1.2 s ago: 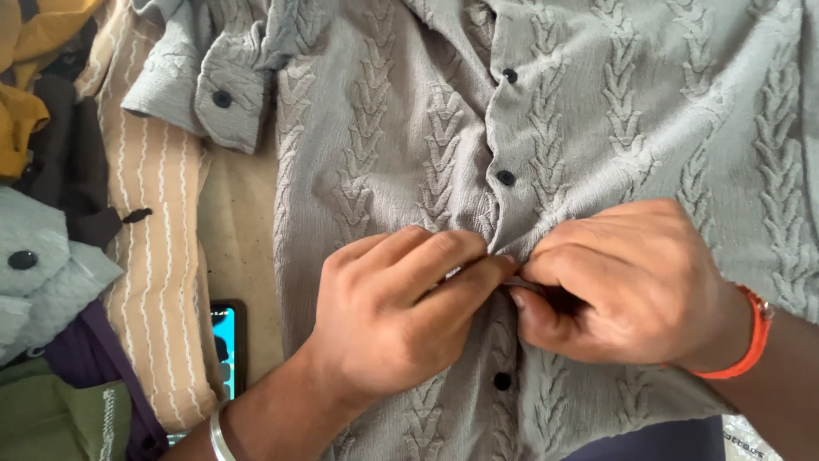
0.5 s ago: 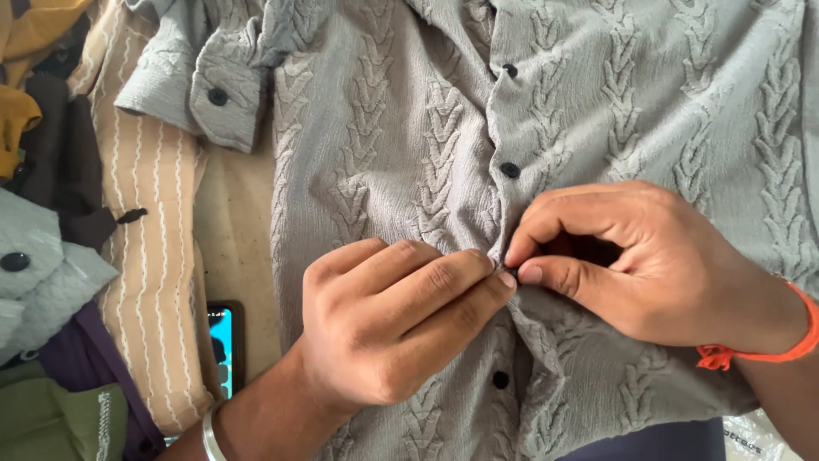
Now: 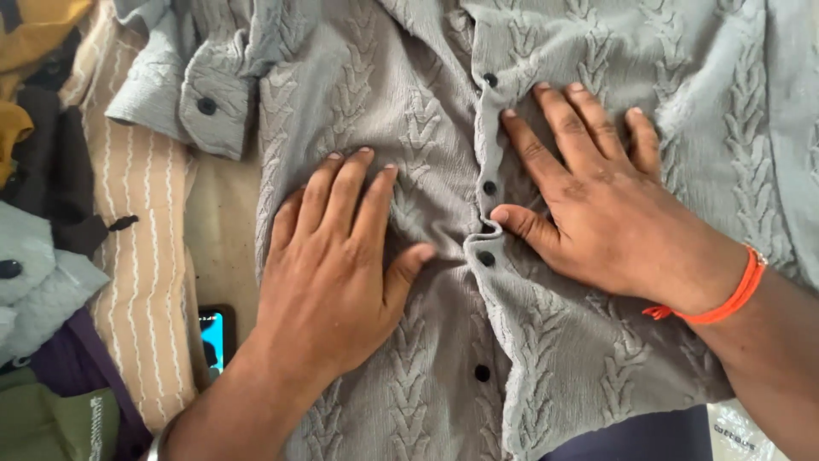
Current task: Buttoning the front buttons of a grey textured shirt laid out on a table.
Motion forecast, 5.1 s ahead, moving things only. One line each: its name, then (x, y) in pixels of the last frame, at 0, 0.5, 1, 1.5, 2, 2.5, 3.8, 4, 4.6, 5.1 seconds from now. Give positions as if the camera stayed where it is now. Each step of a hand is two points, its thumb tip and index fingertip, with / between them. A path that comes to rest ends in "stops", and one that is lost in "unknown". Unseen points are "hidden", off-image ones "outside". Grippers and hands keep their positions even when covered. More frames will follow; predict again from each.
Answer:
grey textured button-up shirt: (489, 228) (492, 212) (519, 242) (522, 242) (518, 259) (518, 246) (529, 227) (530, 226) (531, 233) (529, 236)
left hand: (432, 244)/(390, 174) (446, 253)/(401, 148) (468, 326)/(469, 280) (482, 404)/(485, 361) (484, 419)/(479, 382) (489, 401)/(468, 378) (506, 432)/(481, 402) (508, 437)/(489, 402) (508, 426)/(482, 406) (504, 431)/(508, 404)
right hand: (500, 211)/(519, 114) (497, 166)/(513, 64) (544, 204)/(580, 121) outside outside/(565, 450) (527, 399)/(540, 378) (549, 412)/(560, 363) (546, 404)/(556, 361) (540, 404)/(543, 368) (540, 417)/(539, 368)

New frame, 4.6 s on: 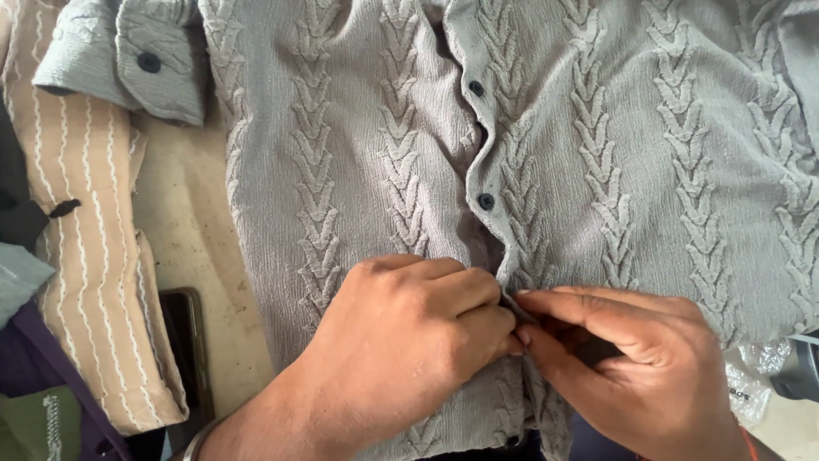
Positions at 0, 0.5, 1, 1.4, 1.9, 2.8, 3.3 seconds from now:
grey textured button-up shirt: (486, 166) (485, 171) (483, 176) (482, 179) (476, 183) (479, 188) (472, 216)
left hand: (502, 354)/(474, 341) (499, 359)/(497, 333) (493, 356)/(500, 330) (488, 344)/(497, 318) (486, 344)/(499, 313) (496, 343)/(498, 326) (505, 351)/(511, 320)
right hand: (532, 335)/(528, 298) (536, 349)/(524, 300) (531, 360)/(522, 306) (518, 354)/(523, 296) (522, 337)/(538, 296) (528, 328)/(534, 311) (534, 331)/(556, 319)

